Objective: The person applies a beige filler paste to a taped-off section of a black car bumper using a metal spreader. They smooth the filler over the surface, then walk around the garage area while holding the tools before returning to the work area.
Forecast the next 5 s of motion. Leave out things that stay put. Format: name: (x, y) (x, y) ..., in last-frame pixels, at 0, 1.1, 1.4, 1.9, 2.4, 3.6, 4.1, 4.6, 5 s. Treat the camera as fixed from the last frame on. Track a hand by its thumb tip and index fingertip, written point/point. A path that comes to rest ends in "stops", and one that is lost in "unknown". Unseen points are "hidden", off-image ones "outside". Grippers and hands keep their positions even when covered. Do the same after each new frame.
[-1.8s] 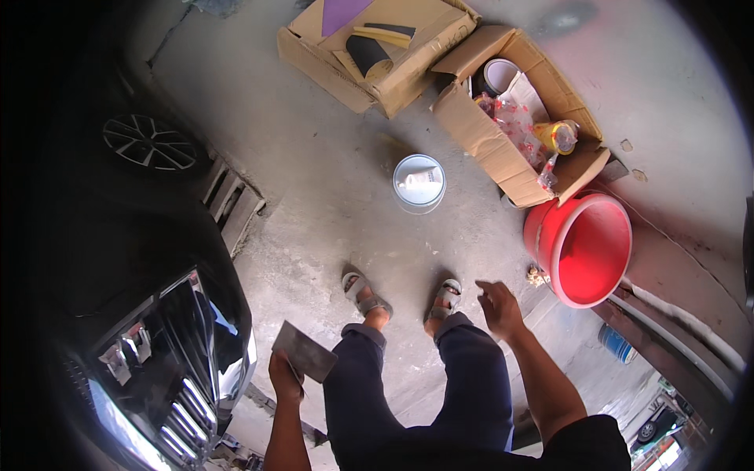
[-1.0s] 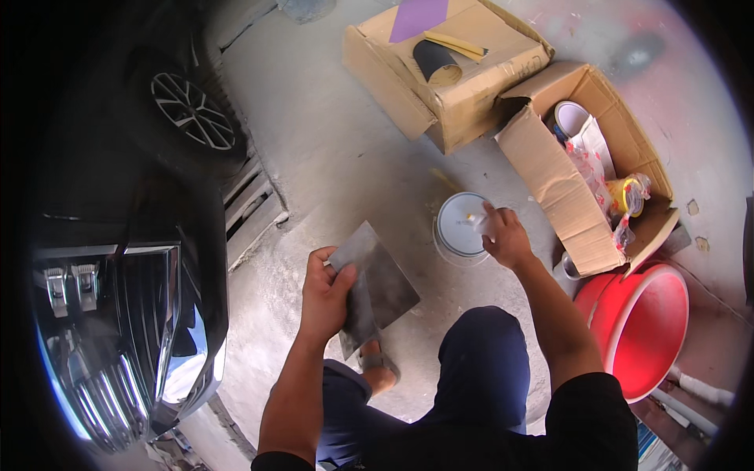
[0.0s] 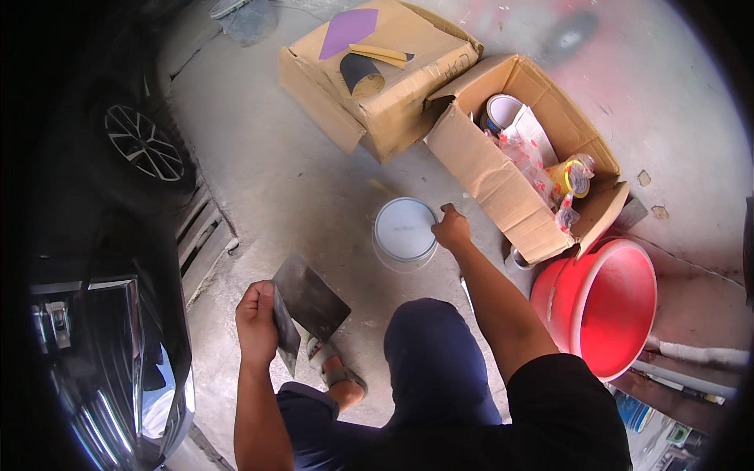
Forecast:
metal spreader: (285, 333) (326, 333) (316, 332) (342, 308) (373, 310) (375, 309) (356, 287) (347, 284) (325, 310)
metal spreader with dark grip: (313, 297) (375, 281) (412, 264) (399, 227) (391, 232) (393, 230) (443, 215) (405, 248) (363, 290)
round pale can lid: (405, 227) (486, 330) stops
left hand: (270, 285)/(280, 290) (337, 291)/(336, 285) (322, 291)/(325, 294) (333, 280)/(339, 260) (363, 285)/(378, 251) (368, 283)/(373, 249) (354, 269)/(353, 267) (333, 280)/(344, 250) (315, 299)/(323, 259)
right hand: (440, 226)/(445, 208) (398, 288)/(391, 251) (428, 267)/(420, 241) (404, 231)/(408, 222) (395, 234)/(395, 229) (410, 243)/(395, 234) (461, 229)/(452, 201) (447, 269)/(441, 248) (415, 294)/(399, 301)

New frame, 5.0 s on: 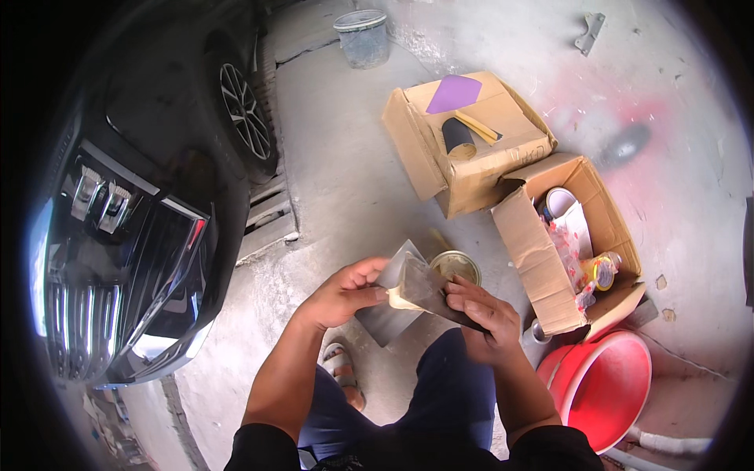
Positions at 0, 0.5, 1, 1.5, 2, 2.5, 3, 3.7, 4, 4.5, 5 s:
metal spreader: (389, 306) (393, 297) (396, 292) (401, 276) (392, 254) (376, 242) (403, 249) (387, 283) (388, 272) (366, 237) (360, 244)
metal spreader with dark grip: (434, 294) (437, 281) (436, 261) (443, 250) (426, 292) (446, 275) (435, 253) (415, 253) (433, 247) (378, 296) (399, 295)
left hand: (384, 296)/(402, 268) (386, 292)/(402, 266) (388, 288)/(402, 258) (384, 280)/(395, 249) (387, 265)/(386, 236) (371, 260)/(361, 226) (383, 268)/(391, 239) (376, 279)/(387, 250) (371, 272)/(385, 241) (358, 259)/(387, 242) (352, 250)/(341, 220)
right hand: (463, 313)/(462, 303) (474, 304)/(451, 274) (473, 285)/(451, 254) (472, 273)/(462, 242) (440, 288)/(443, 248) (464, 278)/(477, 240) (453, 253)/(462, 208) (454, 281)/(432, 263) (468, 276)/(451, 249) (396, 284)/(401, 249) (418, 291)/(418, 261)

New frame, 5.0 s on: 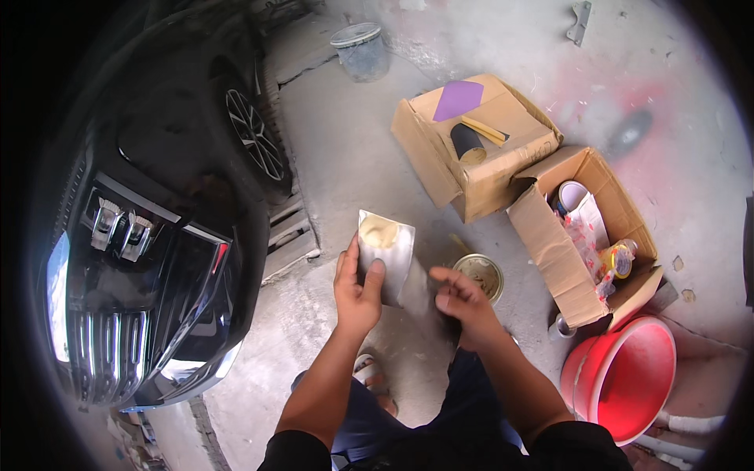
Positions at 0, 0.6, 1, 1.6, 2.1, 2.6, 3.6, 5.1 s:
metal spreader: (385, 256) (410, 260) (409, 278) (408, 274) (415, 272) (420, 260) (431, 294) (462, 314)
metal spreader with dark grip: (426, 301) (440, 281) (461, 243) (474, 275) (461, 270) (454, 279) (475, 281) (475, 264)
left hand: (378, 262)/(365, 234) (401, 281)/(402, 251) (395, 283)/(404, 262) (391, 276)/(398, 249) (403, 272)/(407, 249) (415, 287)/(414, 256) (412, 297)/(422, 268) (447, 314)/(458, 292)
right hand: (444, 296)/(442, 267) (454, 277)/(461, 239) (478, 264)/(482, 219) (482, 280)/(477, 246) (469, 267)/(476, 235) (467, 278)/(473, 234) (499, 292)/(484, 271) (524, 275)/(528, 256)

